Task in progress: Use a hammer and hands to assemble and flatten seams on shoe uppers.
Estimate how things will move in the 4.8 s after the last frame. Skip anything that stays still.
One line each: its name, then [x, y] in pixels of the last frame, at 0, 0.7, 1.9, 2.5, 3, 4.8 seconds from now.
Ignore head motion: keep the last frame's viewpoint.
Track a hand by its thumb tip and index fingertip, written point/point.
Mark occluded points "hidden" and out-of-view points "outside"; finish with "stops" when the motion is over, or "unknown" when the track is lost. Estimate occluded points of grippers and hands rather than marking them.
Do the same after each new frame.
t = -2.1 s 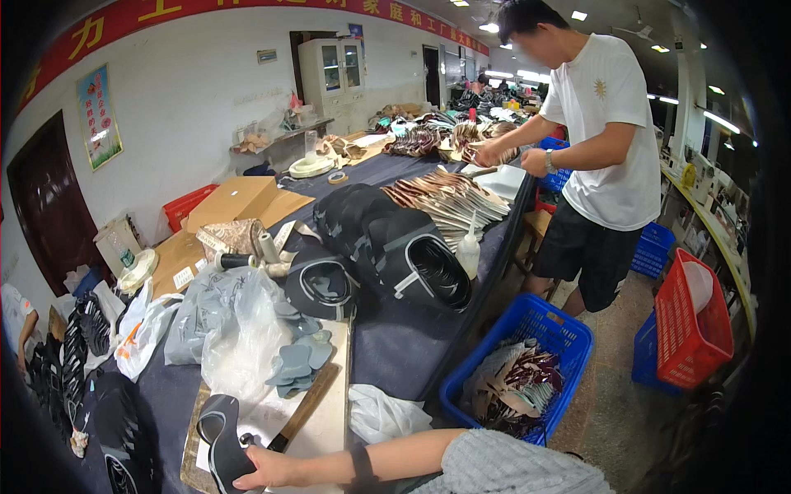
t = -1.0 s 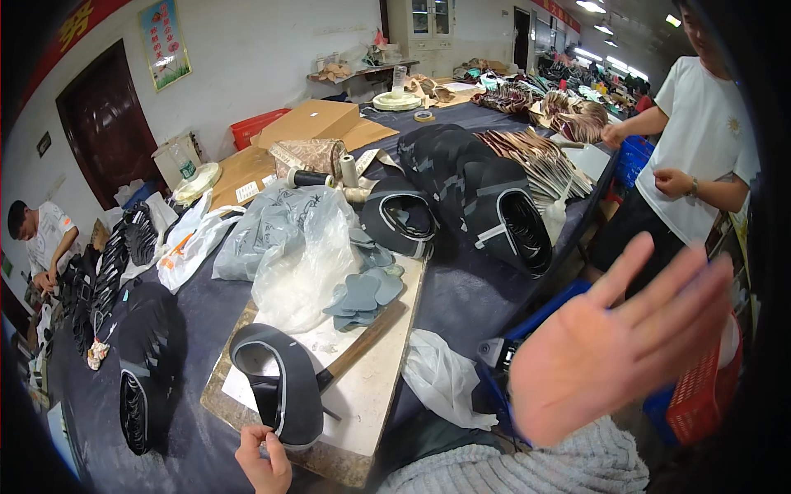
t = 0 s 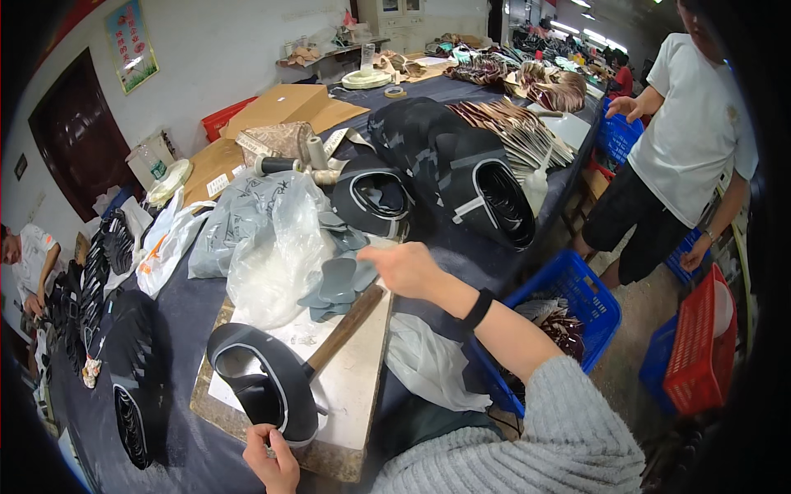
black shoe upper with grey trim: [265, 380] [243, 367] [273, 375] [278, 377] [277, 380] [267, 364]
left hand: [274, 433]/[277, 431] [230, 426]/[233, 423] [263, 409]/[266, 408] [284, 417]/[276, 416] [278, 414]/[277, 411] [403, 489]/[372, 446]
right hand: [381, 281]/[362, 273] [273, 406]/[288, 397] [286, 383]/[283, 376] [294, 399]/[295, 400] [293, 399]/[288, 398] [545, 421]/[507, 363]

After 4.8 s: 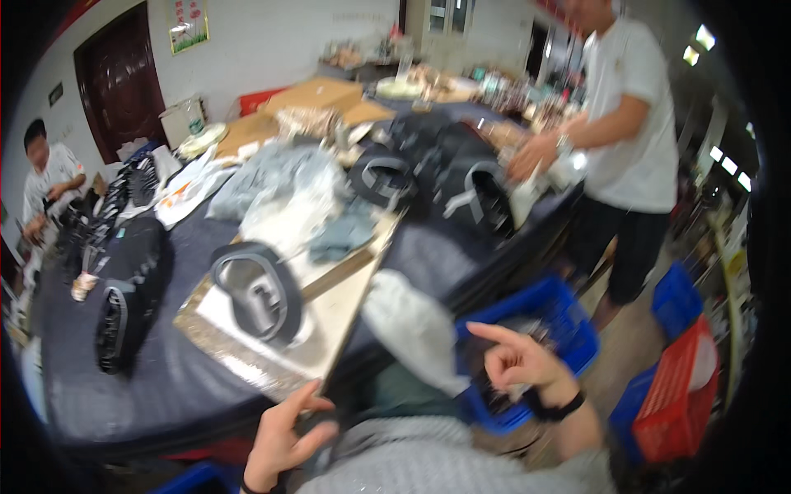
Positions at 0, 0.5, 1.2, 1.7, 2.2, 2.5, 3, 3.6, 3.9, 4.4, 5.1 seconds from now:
left hand: [356, 433]/[338, 378] [570, 355]/[629, 300] [467, 436]/[483, 416] [337, 418]/[334, 409] [254, 408]/[247, 400] [283, 330]/[275, 315] [260, 319]/[261, 321] [249, 324]/[247, 327] [252, 330]/[249, 331] [249, 326]/[249, 328] [429, 167]/[426, 50]
right hand: [506, 387]/[478, 327] [553, 381]/[568, 322] [654, 367]/[663, 338] [343, 402]/[317, 377] [408, 281]/[391, 227] [344, 296]/[340, 279] [277, 317]/[271, 305] [265, 333]/[298, 342] [259, 335]/[282, 342] [255, 323]/[266, 329] [206, 319]/[195, 276]

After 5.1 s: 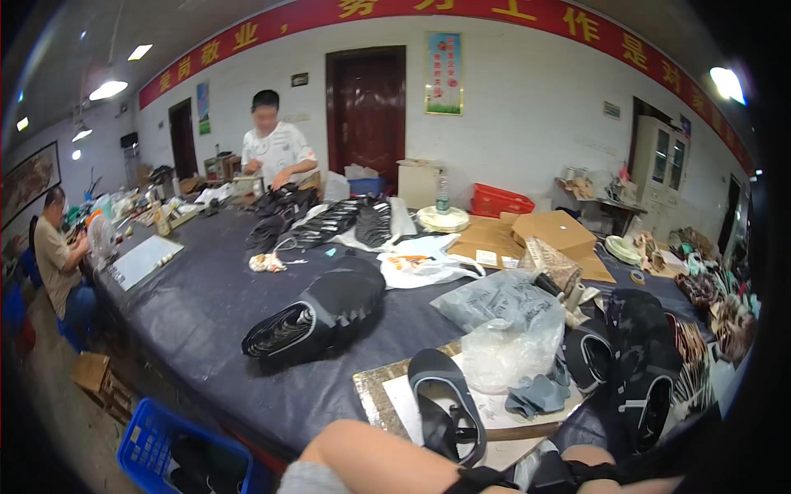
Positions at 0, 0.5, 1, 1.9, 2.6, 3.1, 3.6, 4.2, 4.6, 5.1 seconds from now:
black shoe upper with grey trim: [445, 405] [445, 405] [445, 405] [455, 401] [451, 406] [451, 406] [454, 408] [458, 410] [461, 410] [466, 407]
left hand: [666, 426]/[703, 360] [602, 476]/[648, 426] [549, 276]/[566, 335] [435, 432]/[430, 428] [437, 443]/[435, 441] [443, 437]/[439, 436] [444, 436]/[441, 432] [444, 437]/[441, 431] [443, 434]/[439, 433] [440, 429]/[436, 431]
right hand: [425, 413]/[441, 378] [568, 412]/[581, 393] [518, 361]/[521, 351] [476, 422]/[476, 410] [434, 438]/[439, 439] [440, 432]/[440, 436] [440, 436]/[437, 435] [441, 435]/[437, 437] [441, 434]/[435, 439] [445, 427]/[447, 419]

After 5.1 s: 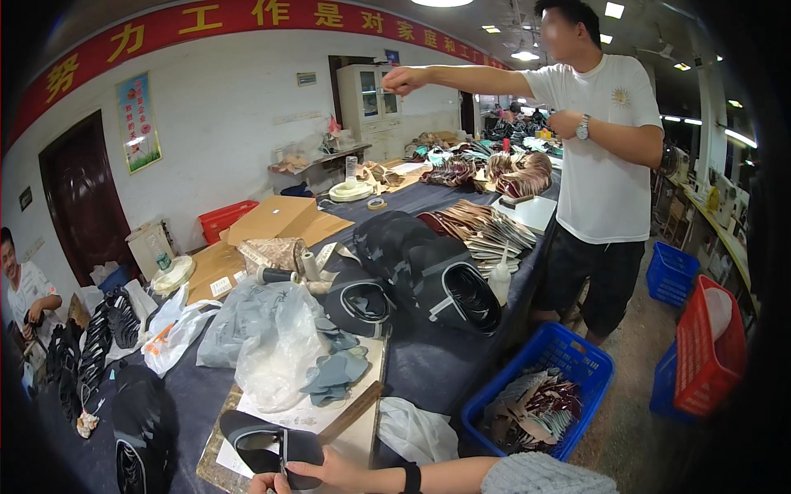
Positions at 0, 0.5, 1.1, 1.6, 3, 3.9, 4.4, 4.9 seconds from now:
black shoe upper with grey trim: [273, 447] [276, 442] [265, 445] [199, 427] [273, 472] [259, 466] [218, 464] [250, 485]
left hand: [281, 476]/[281, 478] [279, 480]/[281, 481] [290, 488]/[286, 484] outside/[186, 467] outside outside/[333, 493] [271, 492]/[273, 489] outside
right hand: [290, 466]/[290, 455] [292, 461]/[290, 447] [327, 406]/[296, 417] [162, 419]/[150, 476] [234, 402]/[192, 456] unknown

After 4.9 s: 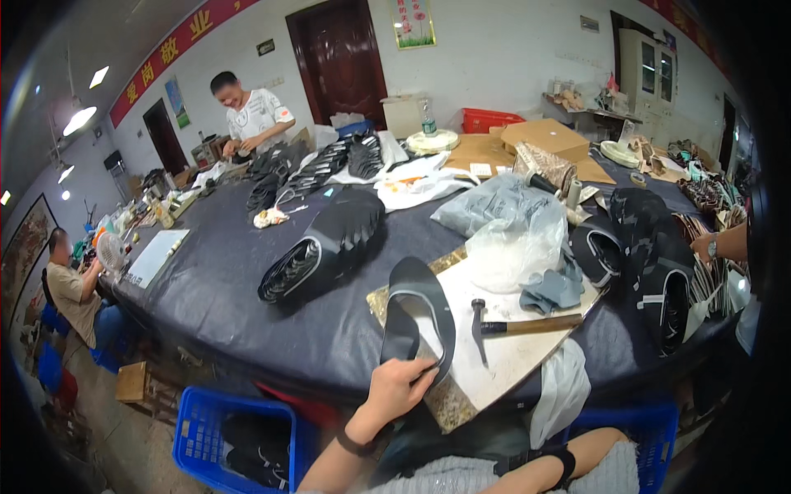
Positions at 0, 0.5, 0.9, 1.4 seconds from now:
black shoe upper with grey trim: [418, 319] [396, 322] [345, 398] [422, 459]
left hand: [434, 369]/[432, 360] [401, 377]/[397, 369] [311, 439]/[307, 436] [412, 446]/[408, 455]
right hand: outside [508, 430]/[501, 353] [612, 328]/[627, 266] [430, 460]/[429, 457]

